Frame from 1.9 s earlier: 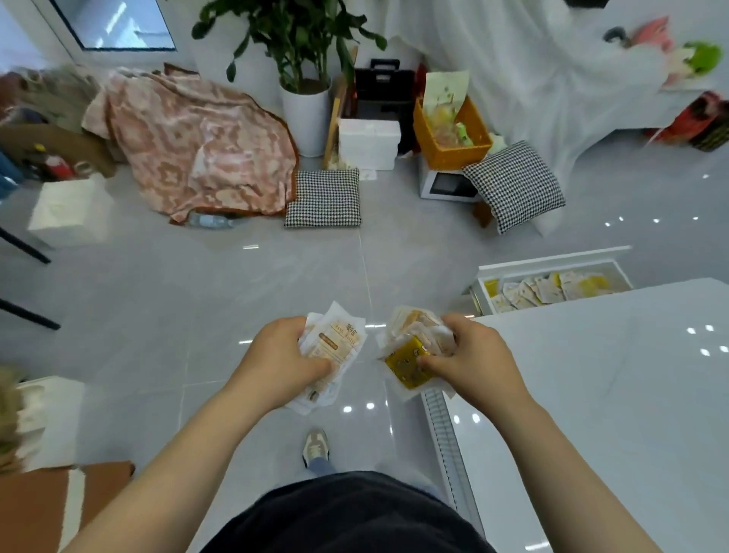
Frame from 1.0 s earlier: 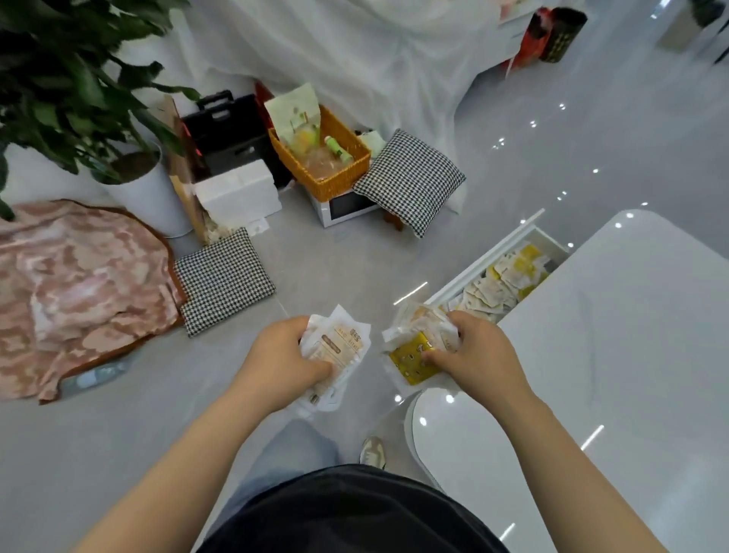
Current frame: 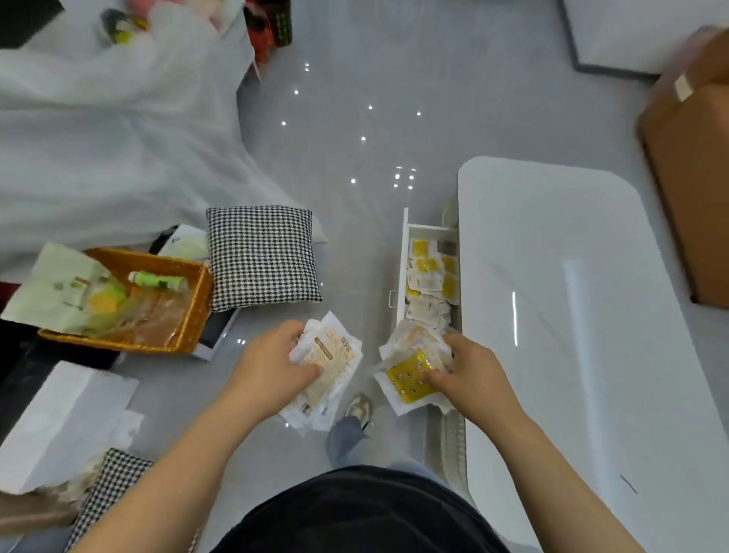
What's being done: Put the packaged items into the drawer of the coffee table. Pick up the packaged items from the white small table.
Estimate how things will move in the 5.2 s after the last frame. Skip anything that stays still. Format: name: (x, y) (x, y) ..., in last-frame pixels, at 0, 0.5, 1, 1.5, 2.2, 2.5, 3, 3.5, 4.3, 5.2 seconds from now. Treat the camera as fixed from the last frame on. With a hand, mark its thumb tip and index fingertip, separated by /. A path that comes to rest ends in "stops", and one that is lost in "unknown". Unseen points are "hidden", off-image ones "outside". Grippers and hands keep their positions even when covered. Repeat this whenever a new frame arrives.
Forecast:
bunch of white and beige packets: (325, 367) (362, 282) (388, 233) (424, 244) (454, 286) (454, 276) (453, 234) (453, 234) hidden hidden
bunch of yellow and beige packets: (412, 367) (443, 287) (438, 264) (459, 290) (471, 310) (469, 297) (470, 240) (469, 243) hidden hidden
left hand: (321, 364)/(318, 335) (365, 258)/(371, 239) (392, 198)/(404, 189) (438, 212)/(455, 209) (474, 259)/(486, 259) (467, 245)/(477, 249) (446, 187)/(453, 190) (462, 184)/(471, 189) (514, 359)/(540, 383) outside
right hand: (421, 372)/(432, 355) (449, 293)/(462, 282) (441, 271)/(455, 278) (459, 299)/(470, 305) (468, 315)/(479, 322) (468, 302)/(478, 308) (468, 242)/(476, 251) (473, 254)/(481, 257) (471, 429)/(502, 451) outside

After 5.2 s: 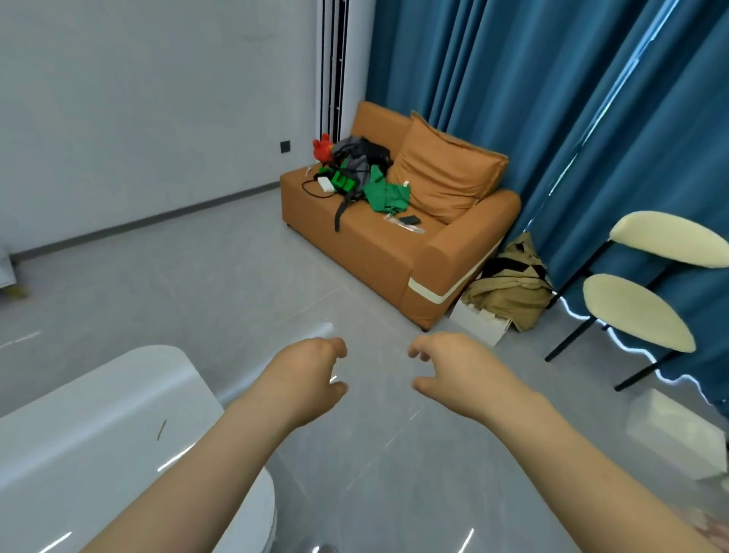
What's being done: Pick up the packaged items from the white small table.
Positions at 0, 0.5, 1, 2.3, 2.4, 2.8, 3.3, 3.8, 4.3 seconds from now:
left hand: (348, 372)/(349, 339) (296, 245)/(295, 230) (240, 172)/(231, 164) (34, 77)/(20, 73) (14, 77)/(1, 74) outside outside outside outside
right hand: (412, 373)/(405, 344) (339, 238)/(334, 224) (273, 155)/(265, 148) (57, 61)/(47, 59) (37, 60)/(27, 58) outside outside outside outside

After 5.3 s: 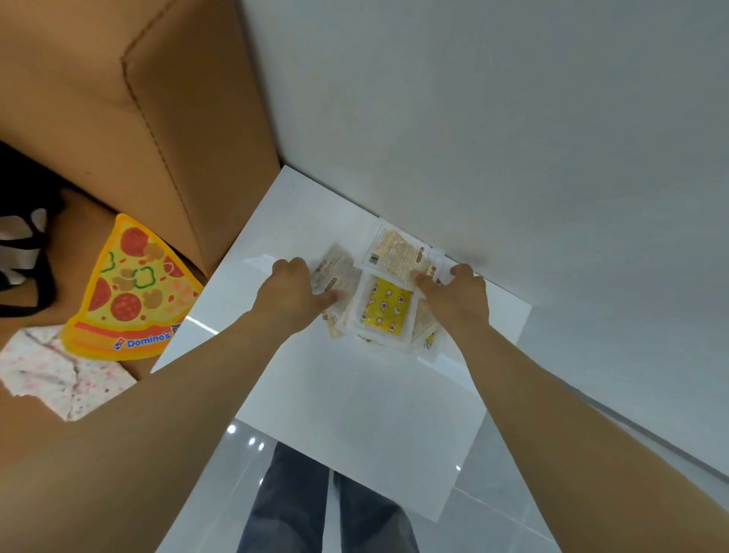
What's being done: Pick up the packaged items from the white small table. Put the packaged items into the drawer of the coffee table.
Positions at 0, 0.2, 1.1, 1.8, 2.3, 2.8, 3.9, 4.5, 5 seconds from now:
bunch of translucent beige packets: (336, 283) (335, 280) (336, 292) (313, 307) (609, 325) hidden hidden hidden hidden
bunch of beige packets with white edges: (402, 260) (400, 258) (426, 272) (495, 308) hidden hidden hidden hidden hidden
left hand: (340, 293)/(307, 276) (346, 286)/(315, 282) (340, 301)/(319, 300) (281, 323)/(274, 336) unknown
right hand: (414, 271)/(450, 272) (420, 272)/(434, 281) (455, 288)/(460, 291) (540, 323)/(546, 325) unknown

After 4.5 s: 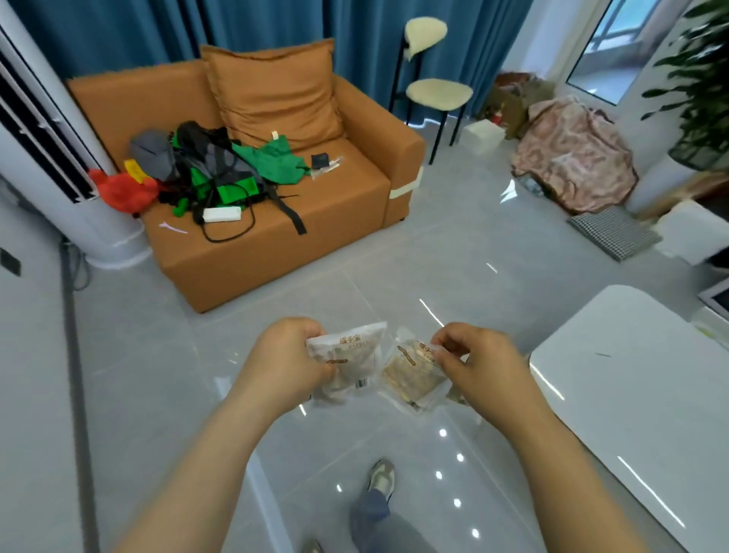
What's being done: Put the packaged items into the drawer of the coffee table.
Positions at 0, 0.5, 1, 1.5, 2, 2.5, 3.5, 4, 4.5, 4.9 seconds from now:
bunch of translucent beige packets: (347, 359) (448, 262) (492, 196) (536, 155) (606, 135) (639, 117) outside outside outside outside
bunch of beige packets with white edges: (415, 372) (497, 273) (532, 212) (564, 174) (634, 156) (655, 137) outside outside outside outside
left hand: (325, 368)/(319, 366) (426, 258)/(425, 256) (480, 194)/(476, 189) (524, 154)/(528, 146) (595, 130)/(598, 128) (631, 114)/(633, 111) outside outside outside outside
right hand: (440, 350)/(431, 353) (517, 261)/(510, 262) (550, 206)/(545, 205) (581, 170)/(576, 171) (651, 150)/(648, 151) (671, 133)/(667, 135) outside outside outside outside

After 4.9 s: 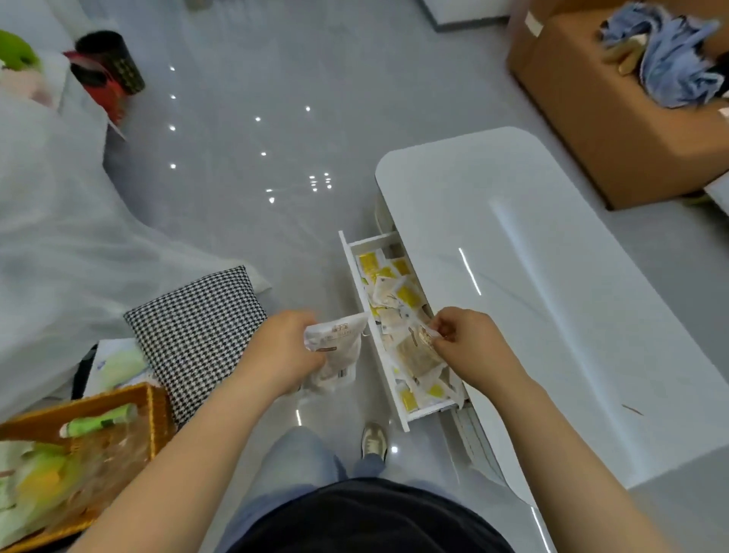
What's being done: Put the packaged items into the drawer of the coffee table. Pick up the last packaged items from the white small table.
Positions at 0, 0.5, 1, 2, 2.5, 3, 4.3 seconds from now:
bunch of translucent beige packets: (335, 349) (364, 265) (412, 283) (434, 288) (429, 276) hidden hidden
bunch of beige packets with white edges: (415, 349) (424, 321) (451, 353) hidden hidden hidden hidden
left hand: (316, 351)/(316, 346) (353, 258)/(358, 254) (406, 273)/(407, 269) (433, 274)/(438, 277) (421, 265)/(435, 267) (455, 283)/(471, 292) outside
right hand: (435, 336)/(432, 337) (451, 324)/(445, 318) (473, 366)/(469, 362) (455, 343)/(458, 338) (452, 331)/(454, 327) (474, 367)/(490, 366) unknown

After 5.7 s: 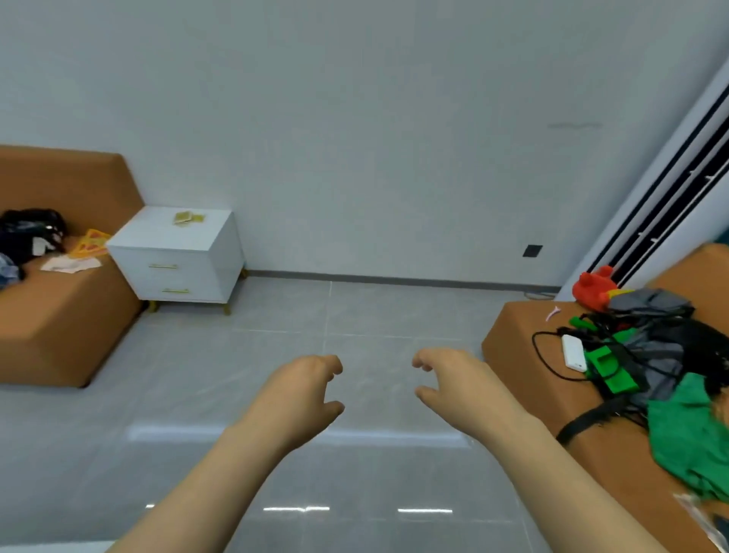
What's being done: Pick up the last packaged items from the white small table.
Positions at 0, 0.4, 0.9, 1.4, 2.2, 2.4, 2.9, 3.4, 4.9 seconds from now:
yellow packet with clear edges: (182, 217) (182, 217) (182, 217) (182, 217) (182, 217) (182, 217) (182, 217) (182, 217) (176, 152)
yellow packet with clear edges: (198, 218) (198, 218) (198, 218) (198, 218) (198, 218) (198, 218) (198, 218) (198, 218) (197, 145)
left hand: (344, 395)/(343, 359) (314, 279)/(310, 261) (274, 209)/(265, 200) (197, 174)/(192, 168) (165, 158)/(161, 158) (159, 161)/(154, 161) (154, 182)/(146, 186) (175, 209)/(163, 217) (172, 153)/(166, 151)
right hand: (418, 380)/(411, 352) (364, 266)/(360, 253) (315, 190)/(309, 183) (242, 169)/(239, 166) (209, 148)/(207, 148) (205, 151)/(204, 151) (193, 177)/(198, 178) (196, 210)/(202, 207) (206, 149)/(201, 142)

